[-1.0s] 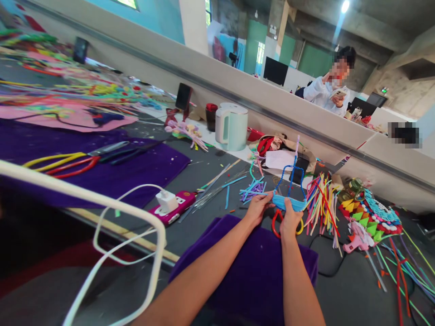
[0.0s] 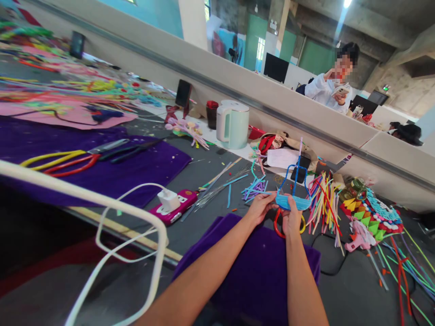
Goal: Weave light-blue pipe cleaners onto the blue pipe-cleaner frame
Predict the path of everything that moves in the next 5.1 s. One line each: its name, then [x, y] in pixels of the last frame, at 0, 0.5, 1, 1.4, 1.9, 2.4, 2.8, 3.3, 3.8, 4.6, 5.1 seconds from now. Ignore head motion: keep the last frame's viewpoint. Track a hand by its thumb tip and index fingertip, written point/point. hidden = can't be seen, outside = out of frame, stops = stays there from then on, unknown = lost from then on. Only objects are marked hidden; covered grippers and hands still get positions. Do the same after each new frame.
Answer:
blue pipe-cleaner frame with light-blue weaving: [293, 195] [292, 194] [285, 196] [278, 195] [289, 194] [291, 193] [283, 195] [275, 196] [289, 193] [292, 194] [273, 180]
left hand: [277, 195]/[279, 194] [276, 195]/[276, 196] [274, 193]/[272, 194] [276, 194]/[274, 194] [277, 194]/[277, 195] [278, 196]/[276, 198] [279, 196]/[276, 195] [276, 193]/[276, 196] [274, 193]/[273, 196] [278, 196]/[278, 197] [267, 189]/[265, 188]
right hand: [290, 197]/[288, 197] [290, 198]/[290, 195] [282, 201]/[279, 199] [276, 204]/[275, 201] [287, 198]/[284, 196] [289, 197]/[289, 193] [281, 201]/[279, 200] [278, 204]/[274, 199] [288, 198]/[288, 193] [290, 198]/[290, 196] [285, 216]/[291, 208]

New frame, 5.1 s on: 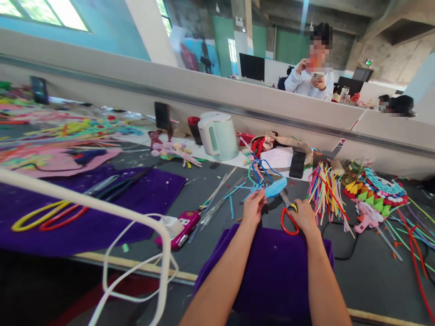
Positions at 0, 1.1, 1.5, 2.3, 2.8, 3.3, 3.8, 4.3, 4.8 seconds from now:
blue pipe-cleaner frame with light-blue weaving: [271, 181] [260, 177] [265, 177] [273, 179] [277, 181] [279, 182] [275, 181] [277, 179] [286, 184]
scissors with red and yellow handles: [289, 209] [299, 197] [277, 210] [278, 210] [276, 209] [276, 210] [286, 205] [291, 207] [285, 214]
left hand: [265, 191]/[264, 190] [259, 189]/[254, 186] [260, 189]/[251, 179] [266, 193]/[260, 184] [268, 196]/[263, 190] [268, 197]/[260, 183] [269, 195]/[256, 183] [269, 193]/[266, 185] [276, 197]/[274, 187]
right hand: [290, 213]/[294, 204] [295, 203]/[293, 190] [282, 208]/[271, 208] [278, 209]/[271, 211] [275, 207]/[271, 211] [270, 209]/[273, 216] [279, 203]/[282, 198] [290, 211]/[295, 207] [290, 196]/[290, 198]

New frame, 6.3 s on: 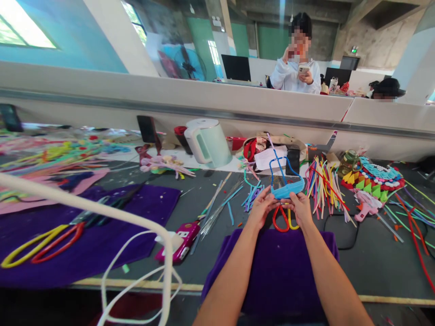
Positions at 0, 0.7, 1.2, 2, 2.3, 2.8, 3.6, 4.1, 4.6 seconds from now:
blue pipe-cleaner frame with light-blue weaving: [285, 183] [286, 190] [286, 191] [290, 196] [291, 198] [290, 199] [293, 208] [290, 201] [290, 207]
left hand: [273, 196]/[273, 187] [277, 198]/[275, 192] [276, 198]/[274, 193] [282, 203]/[280, 196] [283, 204]/[282, 196] [281, 203]/[280, 193] [288, 213]/[285, 194] [286, 207]/[283, 196] [285, 209]/[286, 202]
right hand: [291, 193]/[290, 195] [302, 190]/[302, 193] [300, 192]/[299, 193] [304, 191]/[301, 192] [304, 191]/[301, 195] [308, 188]/[304, 189] [313, 188]/[314, 193] [313, 186]/[309, 187] [309, 186]/[302, 188]

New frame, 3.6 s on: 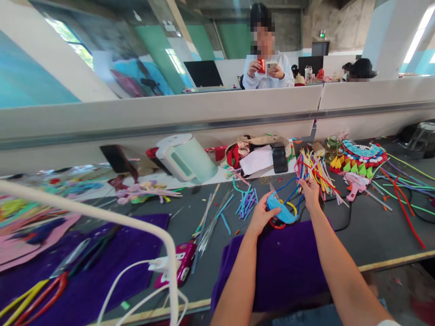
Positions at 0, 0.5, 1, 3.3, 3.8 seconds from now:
blue pipe-cleaner frame with light-blue weaving: [285, 203] [281, 198] [282, 203] [262, 188] [264, 188]
left hand: [281, 209]/[275, 192] [278, 204]/[274, 194] [277, 206]/[278, 199] [263, 196]/[261, 190] [264, 196]/[261, 190]
right hand: [301, 179]/[304, 184] [300, 177]/[297, 180] [296, 179]/[290, 182] [310, 183]/[312, 175] [310, 180]/[309, 178]

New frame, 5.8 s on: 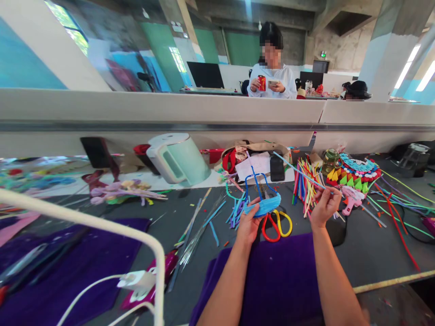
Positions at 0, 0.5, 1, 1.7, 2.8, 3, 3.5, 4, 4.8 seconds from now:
light-blue pipe cleaner: [302, 173] [274, 188] [259, 205] [256, 204] [259, 205] [263, 203] [288, 189] [275, 190] [267, 201]
left hand: [260, 205]/[259, 199] [263, 207]/[261, 199] [259, 203]/[260, 200] [261, 206]/[260, 204] [260, 205]/[261, 203] [262, 206]/[262, 201] [255, 204]/[248, 195] [261, 208]/[257, 195] [265, 207]/[261, 198]
right hand: [322, 191]/[319, 191] [305, 193]/[305, 193] [291, 196]/[293, 197] [288, 195]/[287, 192] [278, 199]/[277, 198] [279, 198]/[278, 198] [305, 187]/[304, 191] [297, 190]/[297, 193] [279, 199]/[281, 197]

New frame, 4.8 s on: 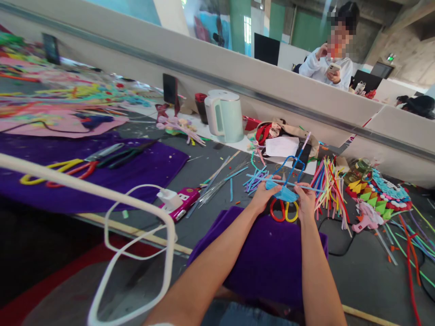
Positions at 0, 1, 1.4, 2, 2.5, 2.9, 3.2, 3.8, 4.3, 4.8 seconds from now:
blue pipe-cleaner frame with light-blue weaving: [285, 186] [282, 183] [280, 179] [278, 178] [277, 177] [276, 177] [275, 176] [278, 178] [278, 180] [279, 182]
light-blue pipe cleaner: [285, 183] [283, 184] [282, 184] [281, 184] [283, 182] [283, 181] [284, 182] [287, 184] [287, 184] [289, 191]
left hand: [282, 188]/[280, 178] [280, 185]/[277, 180] [277, 183]/[274, 179] [275, 182]/[272, 177] [274, 181]/[270, 177] [273, 181]/[269, 177] [274, 181]/[270, 177] [274, 182]/[270, 178] [276, 183]/[273, 178] [277, 184]/[273, 180]
right hand: [297, 186]/[299, 186] [293, 188]/[295, 188] [294, 187]/[296, 186] [294, 187]/[295, 186] [298, 186]/[300, 187] [301, 187]/[302, 187] [302, 186]/[303, 186] [298, 184]/[298, 186] [293, 186]/[291, 186] [285, 190]/[282, 191]

